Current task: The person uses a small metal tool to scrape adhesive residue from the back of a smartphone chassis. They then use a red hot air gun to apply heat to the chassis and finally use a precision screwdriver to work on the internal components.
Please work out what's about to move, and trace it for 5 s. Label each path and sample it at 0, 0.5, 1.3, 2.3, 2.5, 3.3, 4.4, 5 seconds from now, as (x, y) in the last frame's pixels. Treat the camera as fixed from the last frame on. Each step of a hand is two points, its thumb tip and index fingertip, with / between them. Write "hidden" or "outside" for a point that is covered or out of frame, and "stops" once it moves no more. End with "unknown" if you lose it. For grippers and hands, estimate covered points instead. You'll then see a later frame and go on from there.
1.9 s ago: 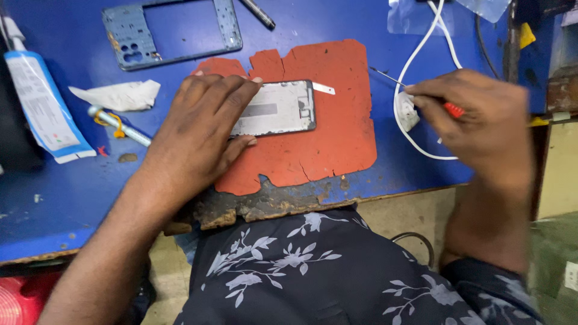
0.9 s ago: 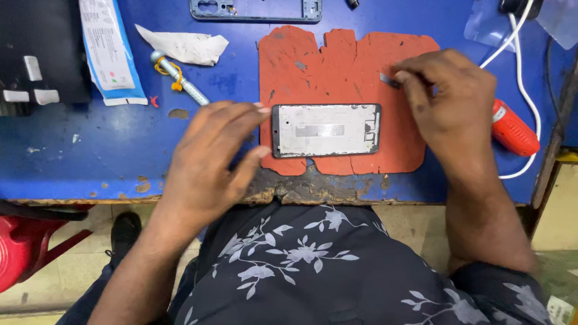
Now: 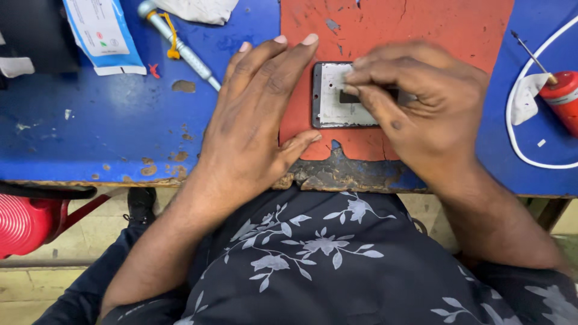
smartphone chassis with silver plate: (370, 96) (381, 94) (381, 92) stops
small flat metal blade: (369, 67) (332, 78) hidden hidden hidden hidden (331, 75) hidden
left hand: (318, 137)/(310, 48) (318, 137)/(313, 84) (317, 132)/(313, 94) (316, 131)/(309, 106) (319, 131)/(311, 105) (316, 130)/(308, 109) (315, 130)/(306, 114) (315, 128)/(309, 109)
right hand: (364, 84)/(358, 72) (338, 73)/(341, 63) (335, 75)/(336, 66) (334, 78)/(336, 72) (335, 76)/(335, 67) (334, 87)/(331, 77) (334, 66)/(338, 61) (336, 81)/(335, 74)

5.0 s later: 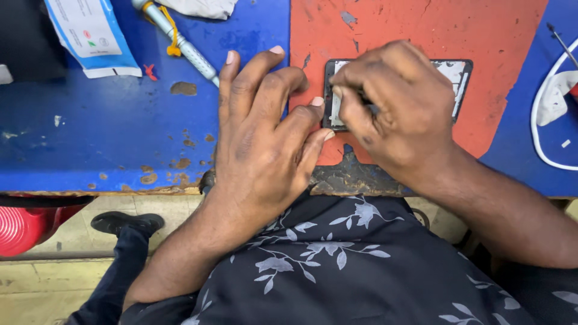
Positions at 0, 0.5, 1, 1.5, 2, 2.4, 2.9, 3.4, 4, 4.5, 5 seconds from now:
left hand: (322, 136)/(316, 117) (322, 137)/(315, 118) (323, 138)/(312, 89) (322, 132)/(317, 52) stops
right hand: (345, 85)/(346, 80) (348, 89)/(348, 84) (345, 97)/(345, 92) (340, 112)/(342, 106) (339, 117)/(342, 110) (338, 113)/(343, 104) (338, 115)/(340, 108) (337, 118)/(340, 109) (335, 125)/(336, 117) (342, 103)/(341, 95) (343, 107)/(344, 98)

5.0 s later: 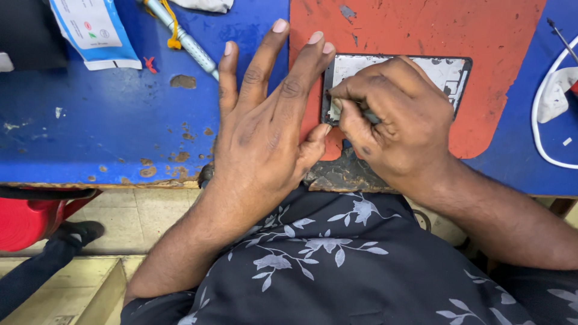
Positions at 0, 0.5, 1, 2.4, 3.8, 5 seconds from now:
smartphone chassis with silver plate: (396, 89) (396, 89) (395, 90) (396, 92) (395, 91) (391, 102)
left hand: (323, 130)/(321, 47) (323, 130)/(321, 47) (321, 131)/(320, 49) (323, 132)/(322, 50) (300, 135)/(318, 43) (332, 150)/(340, 50)
right hand: (345, 101)/(346, 92) (344, 98)/(345, 88) (342, 97)/(344, 88) (337, 106)/(339, 101) (339, 117)/(341, 107) (569, 61)/(574, 66)

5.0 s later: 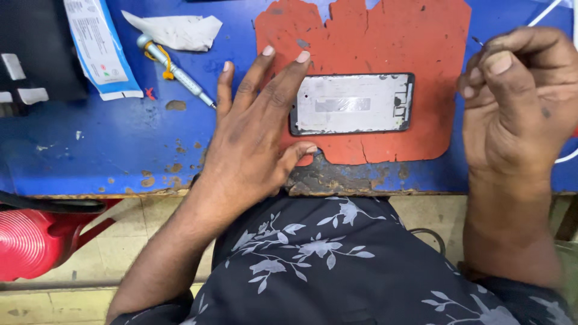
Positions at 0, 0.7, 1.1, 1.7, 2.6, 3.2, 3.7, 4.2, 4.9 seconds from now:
smartphone chassis with silver plate: (352, 105) (343, 102) (343, 102) (354, 103) (323, 101) (335, 91) (333, 93) (334, 89) (330, 93)
red rotary tool with thin metal rod: (551, 98) (551, 98) (551, 98) (551, 98) (551, 98) (551, 98) (551, 98) (551, 98) (541, 107)
small flat metal blade: hidden hidden hidden hidden (390, 24) (359, 24) (356, 24) hidden hidden
left hand: (310, 150)/(301, 64) (267, 217)/(236, 165) (255, 221)/(219, 171) (314, 139)/(317, 58) (359, 23)/(347, 13) (360, 11)/(345, 18) (355, 16)/(343, 21) (351, 55)/outside (342, 65)/(352, 17)
right hand: (493, 62)/(499, 66) (443, 87)/(455, 88) (436, 90)/(448, 89) (467, 79)/(477, 80) (411, 31)/(403, 19) (369, 34)/(374, 18) (367, 33)/(371, 19) (377, 62)/(368, 42) (529, 119)/outside

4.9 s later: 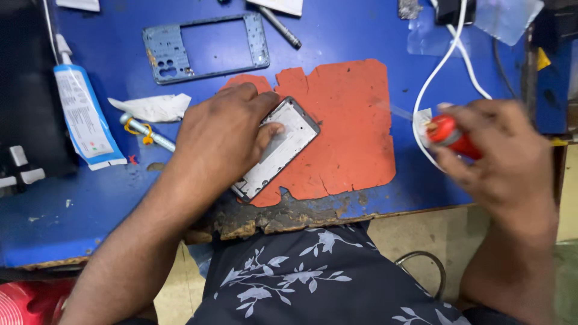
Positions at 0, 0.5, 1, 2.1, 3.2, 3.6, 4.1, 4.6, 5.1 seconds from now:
smartphone chassis with silver plate: (273, 150) (263, 146) stops
red rotary tool with thin metal rod: (461, 139) (354, 219) (395, 199) (411, 157) (407, 149) (403, 150) (395, 152) (386, 153) (380, 155)
left hand: (278, 129)/(279, 97) (262, 190)/(246, 191) (111, 220)/(122, 196) (185, 155)/(150, 140) (235, 177)/(222, 143) (239, 179)/(221, 141) (240, 179)/(221, 139) stops
right hand: (437, 150)/(453, 113) (337, 240)/(329, 194) (372, 213)/(387, 169) (384, 172)/(406, 137) (392, 158)/(393, 139) (386, 159)/(387, 139) (376, 159)/(378, 141) (368, 160)/(367, 141) (362, 163)/(362, 145)

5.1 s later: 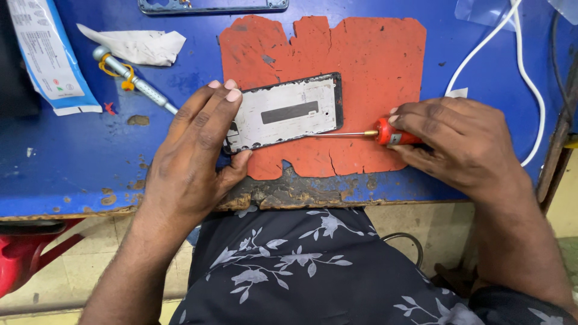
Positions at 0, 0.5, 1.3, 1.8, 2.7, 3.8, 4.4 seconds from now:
red rotary tool with thin metal rod: (411, 133) (402, 133) (391, 135) (387, 137) (380, 137) (359, 144) (360, 142)
left hand: (249, 149)/(234, 92) (247, 151)/(234, 93) (246, 153)/(234, 94) (247, 154)/(236, 93) (246, 152)/(246, 107) (217, 159)/(247, 108) (221, 163)/(245, 109)
right hand: (391, 140)/(399, 121) (383, 141)/(389, 120) (375, 145)/(379, 123) (367, 149)/(371, 126) (357, 150)/(362, 125) (340, 160)/(344, 130) (347, 157)/(345, 129)

